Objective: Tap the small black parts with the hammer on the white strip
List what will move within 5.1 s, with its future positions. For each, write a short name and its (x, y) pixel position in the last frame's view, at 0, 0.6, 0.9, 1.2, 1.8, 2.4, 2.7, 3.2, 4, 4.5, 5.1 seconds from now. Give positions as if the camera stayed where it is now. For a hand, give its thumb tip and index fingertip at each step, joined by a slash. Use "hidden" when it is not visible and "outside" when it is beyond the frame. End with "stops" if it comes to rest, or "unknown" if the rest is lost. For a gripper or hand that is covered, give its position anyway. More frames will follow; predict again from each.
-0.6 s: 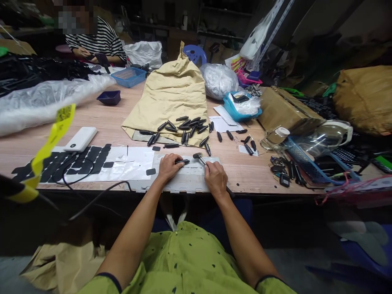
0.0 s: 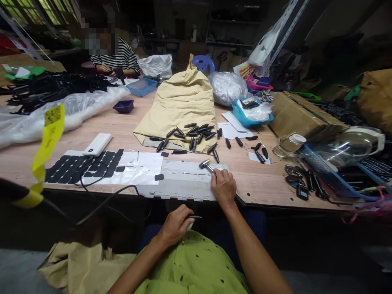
small black oblong part: (179, 152) (179, 152) (182, 152) (181, 153) (191, 170) (190, 167) (191, 168) (192, 167) (194, 168) (198, 182) hidden
left hand: (191, 217)/(195, 217) (195, 177)/(197, 177) (183, 153)/(185, 150) (181, 155)/(183, 154) (192, 173)/(194, 167) (187, 170)/(189, 168) (188, 170)/(190, 168) (190, 170)/(191, 168) (192, 171)/(192, 169) (195, 185)/(196, 183) (185, 214)/(188, 209)
right hand: (215, 174)/(212, 171) (215, 175)/(212, 172) (215, 175)/(212, 171) (214, 175)/(212, 171) (215, 174)/(212, 171) (216, 173)/(212, 170) (212, 173)/(207, 171) (208, 174)/(203, 172) (212, 172)/(208, 170) (215, 172)/(213, 169) (215, 172)/(213, 169)

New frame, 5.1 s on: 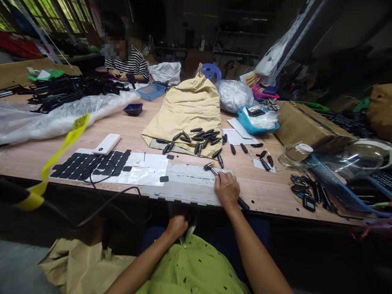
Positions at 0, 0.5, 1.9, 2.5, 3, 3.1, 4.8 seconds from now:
small black oblong part: (166, 149) (166, 149) (184, 158) (198, 174) (199, 173) (198, 173) (186, 223)

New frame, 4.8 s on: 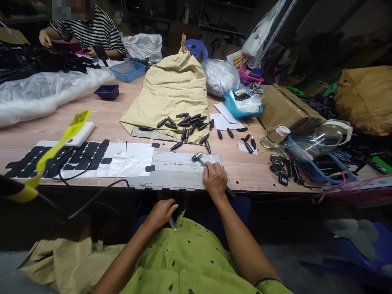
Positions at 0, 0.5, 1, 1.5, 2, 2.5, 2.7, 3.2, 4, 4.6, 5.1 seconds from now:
small metal hammer: (203, 163) (202, 163) (201, 162) (196, 159) (194, 158) (202, 158) stops
small black oblong part: (176, 146) (176, 146) (181, 156) (182, 158) (182, 158) (182, 158) (183, 156) (178, 207) hidden hidden hidden
small black oblong part: (162, 123) (162, 123) (162, 123) (162, 123) (162, 123) (162, 123) (162, 123) (162, 123) (163, 123) (179, 147) (184, 159)
left hand: (177, 205)/(177, 209) (189, 171)/(190, 170) (179, 157)/(180, 155) (182, 160)/(183, 157) (182, 161)/(183, 158) (181, 161)/(183, 159) (181, 156)/(182, 157) (178, 206)/(177, 210) (165, 127)/(164, 123) (175, 149)/(176, 147) (180, 162)/(182, 159)
right hand: (207, 168)/(205, 164) (206, 168)/(204, 164) (206, 167)/(203, 163) (200, 164)/(195, 161) (197, 165)/(192, 161) (206, 163)/(203, 160) (206, 164)/(204, 161) (205, 164)/(203, 161) (206, 165)/(204, 161) (204, 164)/(203, 161) (203, 165)/(199, 163)

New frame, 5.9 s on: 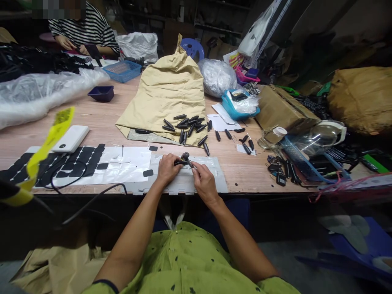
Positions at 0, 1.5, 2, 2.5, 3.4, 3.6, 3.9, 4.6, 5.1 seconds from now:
small metal hammer: (190, 164) (199, 162) (199, 163) (198, 163) (197, 166) (197, 165) (197, 163) (196, 162) (195, 167)
small black oblong part: (142, 131) (142, 131) (142, 131) (142, 131) (144, 131) (166, 147) (180, 161) (179, 162) (182, 164)
left hand: (180, 165)/(181, 162) (177, 202)/(178, 197) unknown
right hand: (194, 169)/(188, 162) (202, 166)/(200, 161) (202, 167)/(200, 161) (202, 167)/(200, 162) (201, 171)/(199, 165) (201, 170)/(199, 165) (199, 168)/(197, 163) (199, 166)/(198, 164) (199, 172)/(193, 167)

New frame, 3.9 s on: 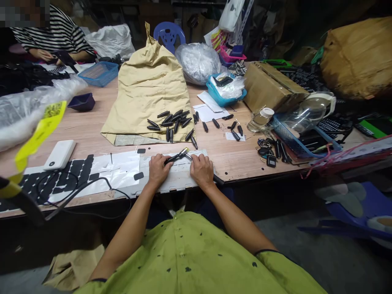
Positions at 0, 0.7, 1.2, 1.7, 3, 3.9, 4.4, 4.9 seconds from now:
small metal hammer: (190, 158) (190, 157) (188, 162) (187, 164) (194, 159) (192, 160) (197, 153) (188, 160)
small black oblong part: (168, 134) (168, 134) (168, 134) (168, 134) (168, 134) (166, 144) (177, 161) (178, 161)
right hand: (193, 162)/(191, 158) (193, 160)/(191, 158) (192, 167)/(186, 163) (190, 168)/(184, 164) (198, 164)/(196, 160) (197, 164)/(194, 161) (201, 159)/(196, 156) (193, 165)/(185, 156)

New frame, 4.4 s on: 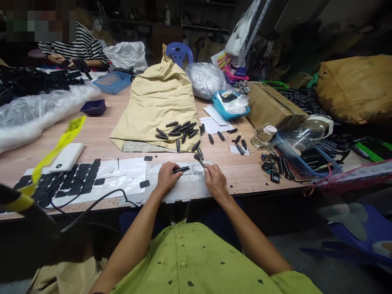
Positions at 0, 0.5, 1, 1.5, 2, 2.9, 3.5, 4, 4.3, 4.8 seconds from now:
small metal hammer: (202, 163) (193, 169) (186, 173) (199, 170) (196, 171) (195, 171) (195, 172) (195, 170) (199, 168) (193, 171)
small black oblong part: (181, 170) (182, 170) (184, 169) (179, 161) (173, 163) hidden hidden hidden hidden hidden
small black oblong part: (162, 132) (162, 132) (162, 132) (162, 132) (162, 132) (162, 132) (162, 135) (177, 167) (180, 169) (181, 169)
left hand: (180, 172)/(180, 169) (181, 172)/(181, 170) (182, 172)/(181, 171) (175, 162)/(178, 169) (172, 164)/(175, 173) (185, 218)/(184, 213) (157, 142)/(163, 137) (172, 169)/(175, 166) (177, 171)/(180, 167) (181, 171)/(183, 168)
right hand: (205, 169)/(200, 166) (197, 175)/(190, 166) (192, 176)/(185, 169) (204, 174)/(200, 169) (201, 174)/(198, 169) (201, 175)/(197, 170) (201, 176)/(196, 171) (200, 175)/(196, 170) (203, 173)/(198, 168) (198, 176)/(191, 168)

